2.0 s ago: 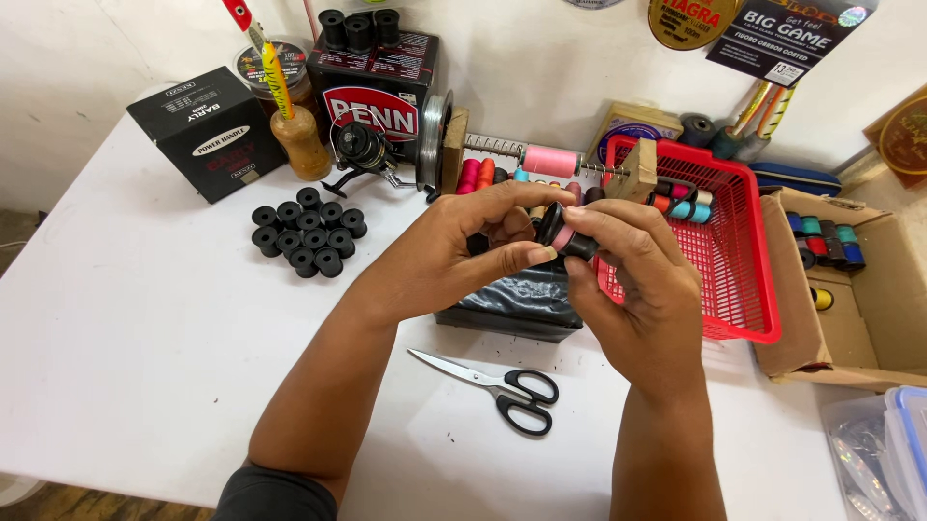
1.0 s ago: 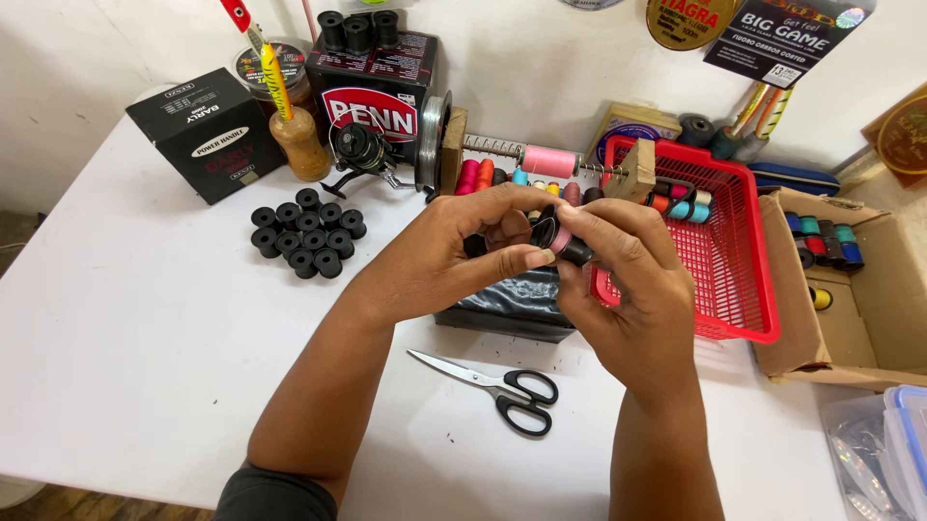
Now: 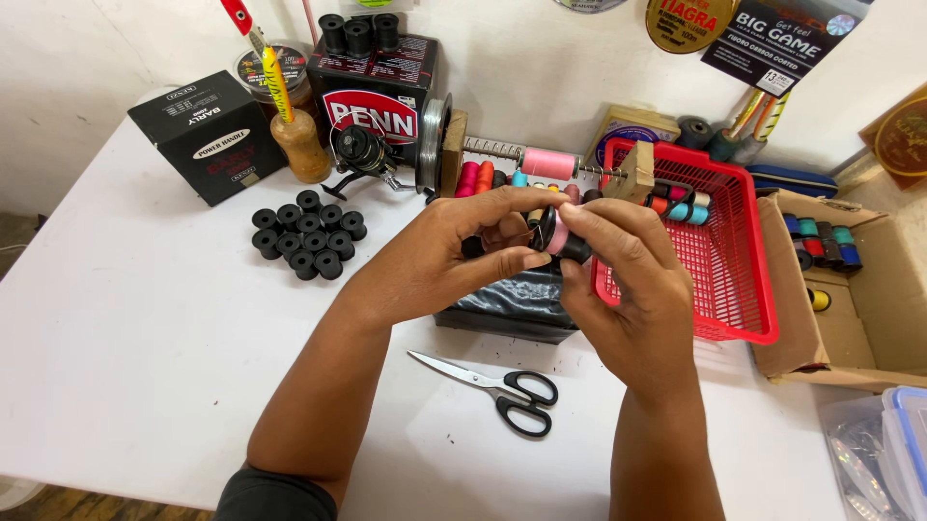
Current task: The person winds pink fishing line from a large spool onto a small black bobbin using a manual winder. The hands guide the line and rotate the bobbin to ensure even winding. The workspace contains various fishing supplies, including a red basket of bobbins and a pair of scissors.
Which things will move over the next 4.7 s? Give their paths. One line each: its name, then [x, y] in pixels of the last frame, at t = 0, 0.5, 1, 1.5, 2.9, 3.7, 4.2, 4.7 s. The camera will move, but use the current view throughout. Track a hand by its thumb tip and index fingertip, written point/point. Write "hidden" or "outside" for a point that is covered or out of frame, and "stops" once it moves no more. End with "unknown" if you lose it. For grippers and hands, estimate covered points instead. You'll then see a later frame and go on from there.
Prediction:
right hand: [571, 255]/[568, 210] [568, 258]/[584, 201] [569, 256]/[572, 212] [568, 255]/[577, 205] [562, 257]/[566, 212] [557, 259]/[572, 205] [560, 256]/[551, 222] [560, 257]/[568, 207]

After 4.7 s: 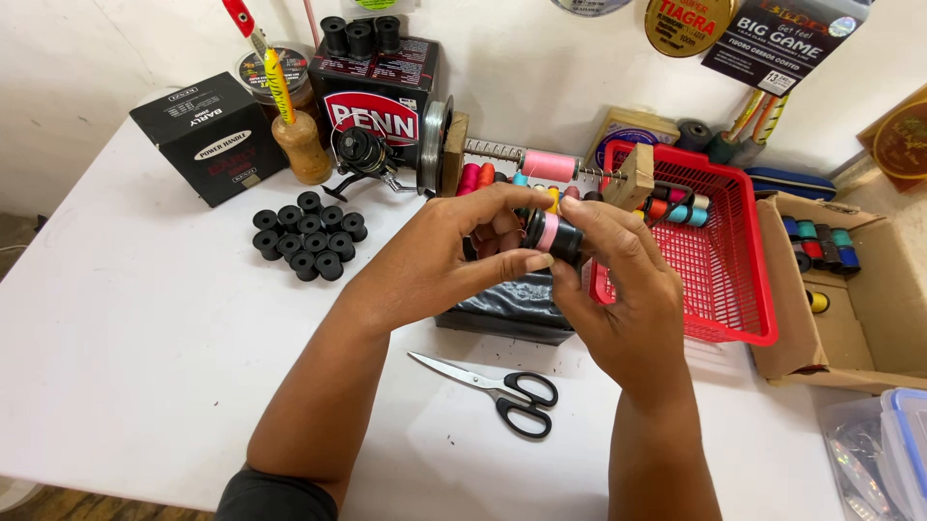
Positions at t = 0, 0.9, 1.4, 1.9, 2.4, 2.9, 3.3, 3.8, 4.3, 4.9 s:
small black bobbin with pink line: [553, 234] [555, 240] [591, 234] [599, 215] [596, 219] [596, 216] [582, 220] [567, 224] [561, 230] [567, 240]
left hand: [542, 261]/[556, 206] [538, 260]/[556, 208] [543, 263]/[558, 225] [554, 256]/[569, 227] [550, 266]/[561, 233] [547, 263]/[567, 226] [558, 251]/[570, 222] [551, 244]/[562, 204] [550, 248]/[559, 210] [548, 264]/[569, 212]
right hand: [560, 259]/[568, 210] [556, 257]/[561, 215] [607, 255]/[616, 197] [607, 237]/[619, 185] [589, 236]/[604, 194] [586, 244]/[614, 184] [587, 246]/[596, 201] [567, 251]/[589, 199] [553, 249]/[575, 211] [561, 255]/[576, 218]

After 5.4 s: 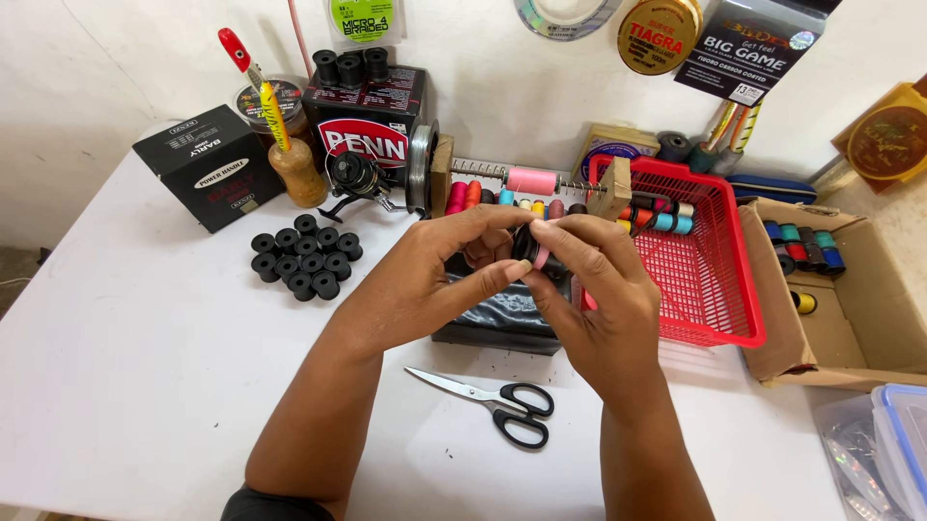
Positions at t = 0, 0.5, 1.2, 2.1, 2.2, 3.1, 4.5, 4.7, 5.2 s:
small black bobbin with pink line: [536, 249] [540, 250] [541, 258] [621, 303] [655, 260] [542, 246] [730, 244] [713, 212] [561, 231]
left hand: [521, 267]/[544, 220] [519, 269]/[545, 218] [505, 275]/[532, 234] [530, 252]/[536, 246] [532, 265]/[542, 256] [490, 238]/[488, 239] [546, 281]/[544, 272] [540, 293]/[538, 291] [503, 317]/[492, 315]
right hand: [528, 266]/[540, 229] [538, 272]/[553, 218] [556, 283]/[550, 243] [672, 317]/[633, 268] [713, 278]/[668, 235] [555, 253]/[554, 234] [742, 282]/[769, 234] [736, 241]/[749, 205] [569, 254]/[577, 221]

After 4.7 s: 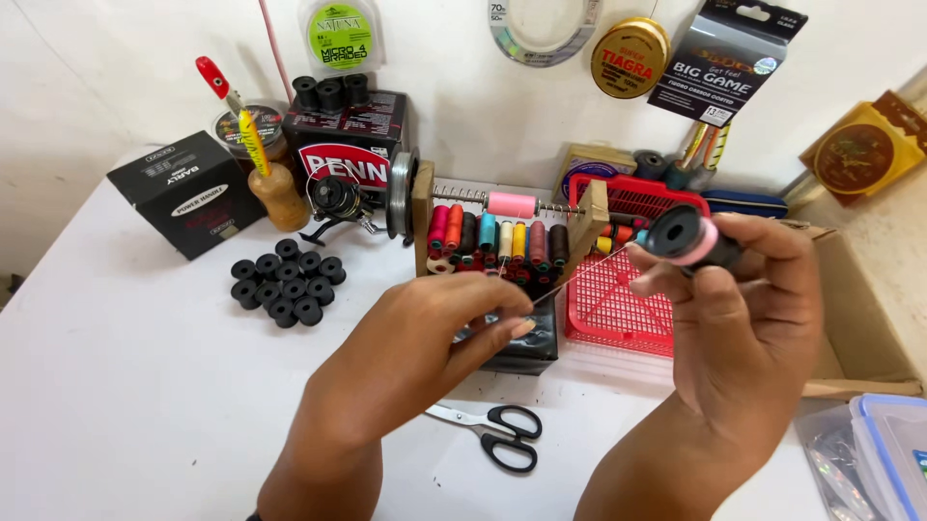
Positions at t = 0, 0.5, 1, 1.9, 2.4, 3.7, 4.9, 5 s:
small black bobbin with pink line: [691, 240] [544, 256] [508, 300] [592, 320] [602, 239] [547, 347] [554, 268] [542, 288]
left hand: [525, 323]/[524, 320] [488, 349]/[478, 346] [468, 269]/[461, 266] [510, 274]/[495, 278] [516, 353]/[519, 315] [490, 258]/[488, 259] [479, 303]/[478, 297] [470, 274]/[469, 275]
right hand: [713, 269]/[725, 232] [554, 279]/[560, 247] [514, 329]/[515, 293] [605, 359]/[633, 309] [618, 253]/[636, 231] [559, 376]/[573, 331] [565, 284]/[563, 259] [548, 304]/[545, 275]

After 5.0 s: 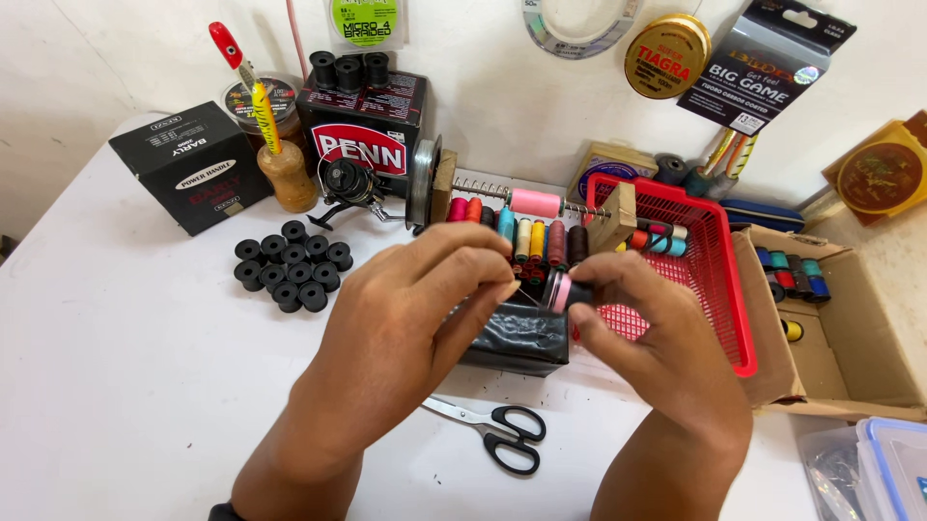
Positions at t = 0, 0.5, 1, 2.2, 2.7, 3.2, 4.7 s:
small black bobbin with pink line: [568, 294] [558, 349] [589, 383] [651, 250] [570, 293] [550, 325] [716, 253]
left hand: [508, 279]/[504, 280] [509, 240]/[501, 235] [527, 257]/[518, 253] [534, 380]/[518, 369] [496, 276]/[495, 272] [504, 239]/[500, 235] [544, 344]/[539, 312]
right hand: [573, 310]/[571, 280] [562, 373]/[561, 334] [610, 417]/[613, 362] [679, 258]/[681, 240] [581, 307]/[575, 280] [559, 343]/[555, 314] [753, 273]/[758, 254]

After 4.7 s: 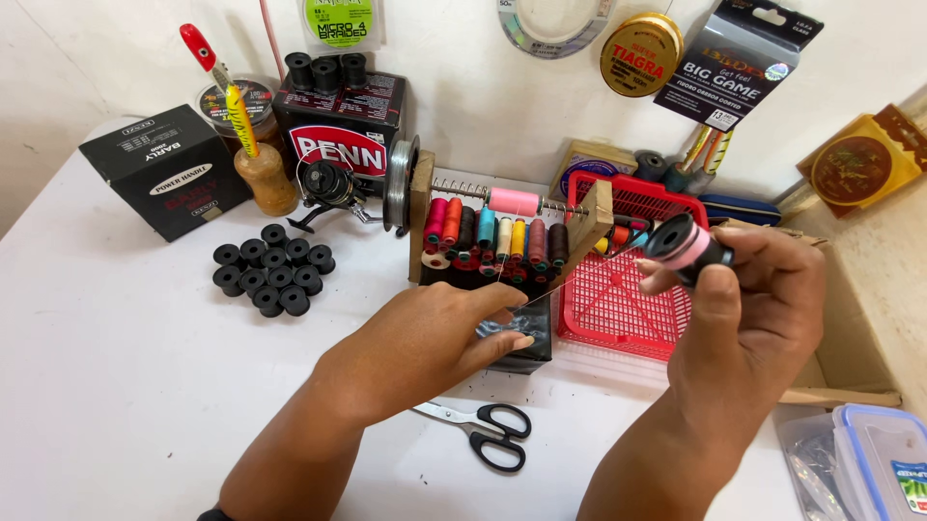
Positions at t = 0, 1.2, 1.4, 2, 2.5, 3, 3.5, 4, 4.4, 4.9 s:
small black bobbin with pink line: [687, 247] [543, 282] [535, 297] [531, 305] [542, 312] [563, 344] [688, 273] [685, 220] [635, 214] [552, 258]
left hand: [523, 341]/[519, 309] [460, 259]/[456, 254] [460, 239]/[456, 234] [475, 225]/[472, 222] [492, 237]/[487, 234] [501, 245]/[492, 246] [542, 296]/[535, 295] [523, 363]/[512, 322] [501, 370]/[499, 360] [467, 288]/[463, 284]
right hand: [721, 267]/[727, 248] [555, 298]/[559, 270] [542, 313]/[541, 287] [544, 324]/[536, 310] [551, 334]/[554, 308] [581, 373]/[587, 338] [735, 309]/[736, 271] [692, 244]/[721, 211] [644, 236]/[658, 204] [558, 277]/[556, 240]

